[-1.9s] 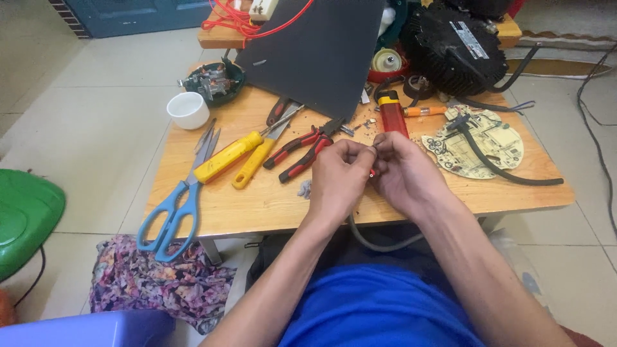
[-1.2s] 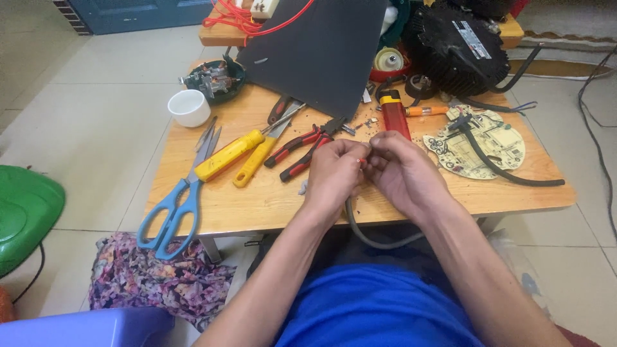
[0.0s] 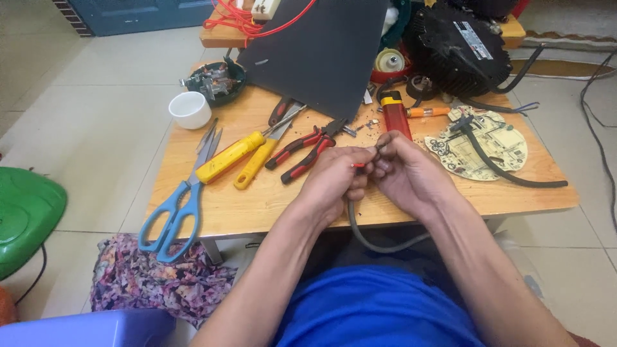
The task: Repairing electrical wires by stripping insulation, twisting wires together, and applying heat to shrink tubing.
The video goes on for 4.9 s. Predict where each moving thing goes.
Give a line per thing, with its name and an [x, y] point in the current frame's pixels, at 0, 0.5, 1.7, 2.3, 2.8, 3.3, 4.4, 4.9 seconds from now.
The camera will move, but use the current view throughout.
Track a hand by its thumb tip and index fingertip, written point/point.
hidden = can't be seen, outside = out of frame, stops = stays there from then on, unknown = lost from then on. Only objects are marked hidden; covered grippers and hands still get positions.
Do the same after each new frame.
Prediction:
left hand: [374, 154]/[375, 159] [369, 145]/[368, 152] [381, 168]/[381, 168] [382, 174]/[387, 172] [387, 176]/[389, 166] [386, 167]/[385, 154] [386, 157]/[387, 147] [387, 157]/[389, 148]
right hand: [380, 152]/[379, 139] [370, 146]/[374, 134] [394, 172]/[393, 167] [401, 165]/[394, 177] [401, 160]/[395, 180] [397, 155]/[393, 167] [389, 148]/[378, 161] [379, 152]/[371, 160]

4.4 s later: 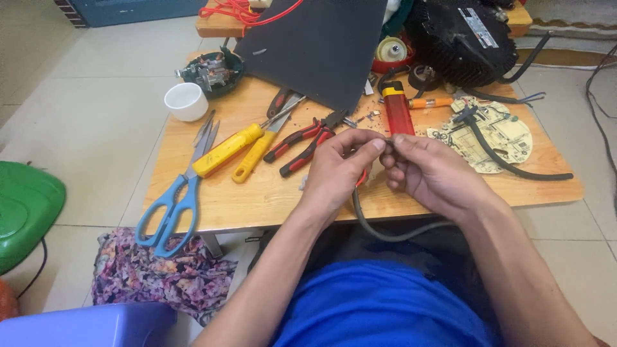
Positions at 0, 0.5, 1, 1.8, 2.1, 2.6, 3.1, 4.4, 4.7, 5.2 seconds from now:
left hand: [389, 147]/[390, 137] [389, 147]/[392, 137] [378, 143]/[383, 137] [371, 140]/[375, 139] [369, 138]/[374, 139] [370, 131]/[371, 133] [371, 138]/[372, 133] [378, 141]/[377, 140] [376, 140]/[378, 141] [374, 142]/[375, 147]
right hand: [392, 138]/[380, 151] [381, 142]/[373, 150] [385, 146]/[382, 147] [380, 147]/[374, 152] [381, 149]/[372, 159] [382, 142]/[379, 147] [391, 136]/[384, 141] [382, 145]/[379, 141] [386, 139]/[378, 140] [381, 144]/[375, 144]

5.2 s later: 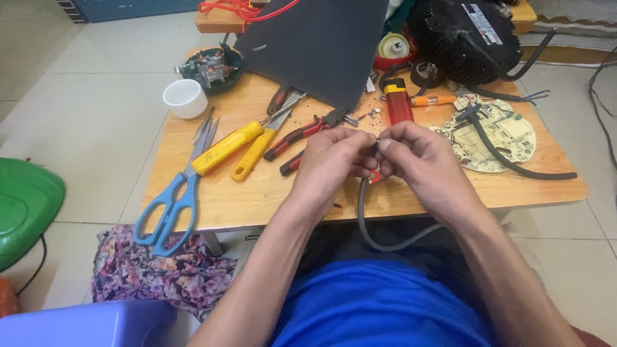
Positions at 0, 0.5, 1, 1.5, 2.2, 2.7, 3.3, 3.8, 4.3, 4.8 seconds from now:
left hand: [375, 141]/[376, 146] [377, 137]/[381, 143] [381, 138]/[382, 147] [380, 134]/[378, 141] [377, 135]/[376, 145] [383, 133]/[385, 142] [376, 132]/[381, 142] [386, 153]/[382, 139] [391, 160]/[383, 146] [382, 154]/[379, 150]
right hand: [382, 142]/[376, 142] [391, 136]/[383, 137] [394, 135]/[387, 143] [384, 138]/[380, 140] [382, 145]/[380, 138] [399, 132]/[393, 140] [390, 146]/[389, 137] [390, 142]/[393, 146] [403, 121]/[392, 135] [391, 138]/[383, 155]

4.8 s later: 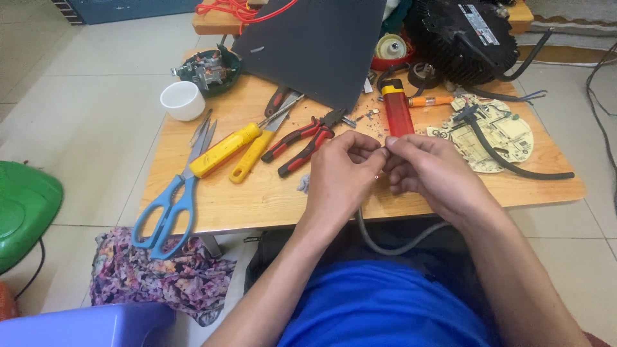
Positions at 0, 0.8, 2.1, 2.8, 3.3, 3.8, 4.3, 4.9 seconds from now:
grey cable with red and blue wires: [367, 238] [369, 238] [373, 222] [373, 222] [374, 223] stops
left hand: [381, 157]/[377, 152] [371, 149]/[378, 145] [373, 136]/[374, 131] [392, 146]/[379, 124] [379, 138]/[380, 131] [365, 133]/[369, 130] [363, 124]/[367, 127] [383, 140]/[384, 139]
right hand: [389, 140]/[382, 157] [399, 133]/[386, 149] [391, 138]/[384, 151] [393, 138]/[383, 148] [386, 141]/[385, 156] [392, 140]/[395, 156] [403, 141]/[405, 154] [381, 141]/[370, 154]

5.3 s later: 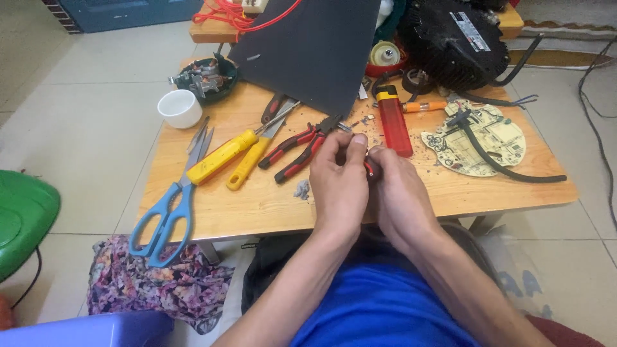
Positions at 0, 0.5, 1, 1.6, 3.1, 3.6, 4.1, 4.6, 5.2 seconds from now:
grey cable with red and blue wires: [372, 173] [365, 166] [352, 209] [363, 220] [365, 224] [367, 226] [379, 222] [365, 226] [370, 225]
left hand: [358, 140]/[366, 141] [353, 133]/[360, 138] [315, 113]/[323, 116] [371, 123]/[370, 126] [370, 132]/[368, 136] [369, 131]/[367, 134] [365, 125]/[365, 133] [368, 143]/[367, 145] [397, 145]/[385, 141]
right hand: [365, 152]/[352, 159] [370, 160]/[343, 158] [386, 157]/[372, 188] [385, 135]/[378, 133] [376, 138]/[376, 132] [368, 156]/[359, 148] [388, 140]/[365, 133] [364, 152]/[365, 157] [396, 128]/[392, 136]

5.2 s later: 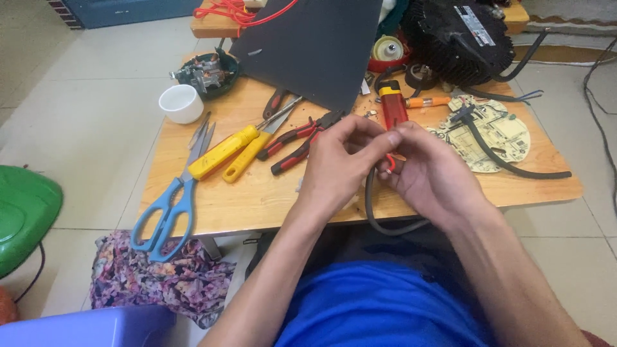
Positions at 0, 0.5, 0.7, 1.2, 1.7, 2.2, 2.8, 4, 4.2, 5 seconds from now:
grey cable with red and blue wires: [372, 221] [372, 230] [373, 231] [405, 172] [411, 169] [380, 222] [378, 218] [391, 214] [390, 214] [384, 221]
left hand: [400, 140]/[388, 137] [396, 145]/[384, 173] [395, 150]/[384, 177] [396, 144]/[392, 171] [402, 145]/[400, 169] [377, 141]/[381, 161] [364, 137]/[367, 153] [375, 136]/[385, 159] [376, 141]/[384, 159] [384, 142]/[393, 154]
right hand: [399, 124]/[395, 132] [384, 130]/[381, 140] [390, 127]/[382, 139] [399, 126]/[389, 138] [394, 121]/[387, 133] [397, 138]/[387, 117] [374, 164]/[367, 133] [388, 141]/[385, 134] [392, 140]/[384, 138] [398, 135]/[390, 154]

